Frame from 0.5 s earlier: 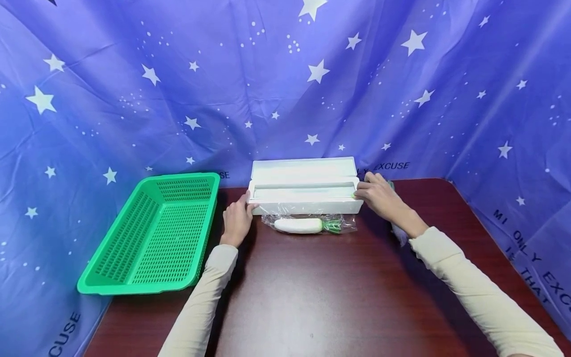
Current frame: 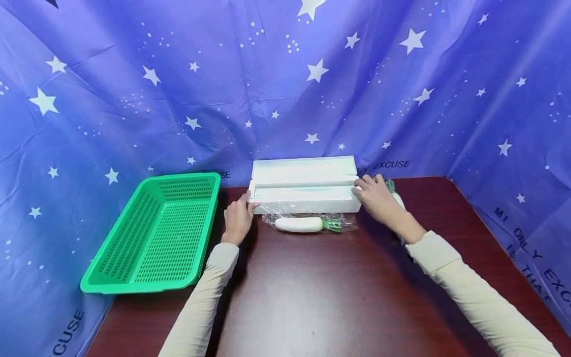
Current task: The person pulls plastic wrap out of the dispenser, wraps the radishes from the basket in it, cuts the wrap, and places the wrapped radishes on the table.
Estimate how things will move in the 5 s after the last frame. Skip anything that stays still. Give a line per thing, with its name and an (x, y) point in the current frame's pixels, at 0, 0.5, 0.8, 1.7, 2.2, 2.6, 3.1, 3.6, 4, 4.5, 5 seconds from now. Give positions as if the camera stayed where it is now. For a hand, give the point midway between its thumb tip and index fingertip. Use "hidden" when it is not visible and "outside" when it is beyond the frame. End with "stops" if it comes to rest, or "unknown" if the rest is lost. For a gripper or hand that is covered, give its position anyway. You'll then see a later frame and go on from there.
white radish in plastic wrap: (305, 225) (304, 225) (304, 225) (307, 241) (308, 238) stops
left hand: (258, 197) (258, 197) (256, 197) (304, 242) (302, 239) (302, 240) (301, 235) (301, 232) (303, 236) (305, 234) (294, 241)
right hand: (363, 196) (309, 229) (308, 227) (308, 243) (313, 239) (313, 238) (311, 239) (310, 236) (315, 235) (330, 235) (332, 241)

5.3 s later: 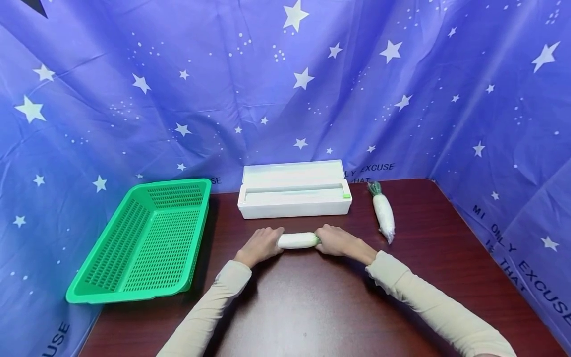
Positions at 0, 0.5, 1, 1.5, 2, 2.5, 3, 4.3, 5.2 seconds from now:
white radish in plastic wrap: (300, 240) (299, 237) (299, 236) (298, 236) (300, 244) (303, 246) (324, 254) (394, 201) hidden
left hand: (282, 246) (284, 242) (289, 244) (294, 246) (300, 248) (282, 218) (262, 208) (262, 208) unknown
right hand: (323, 247) (321, 241) (320, 236) (310, 235) (311, 226) (312, 229) (320, 245) (388, 191) unknown

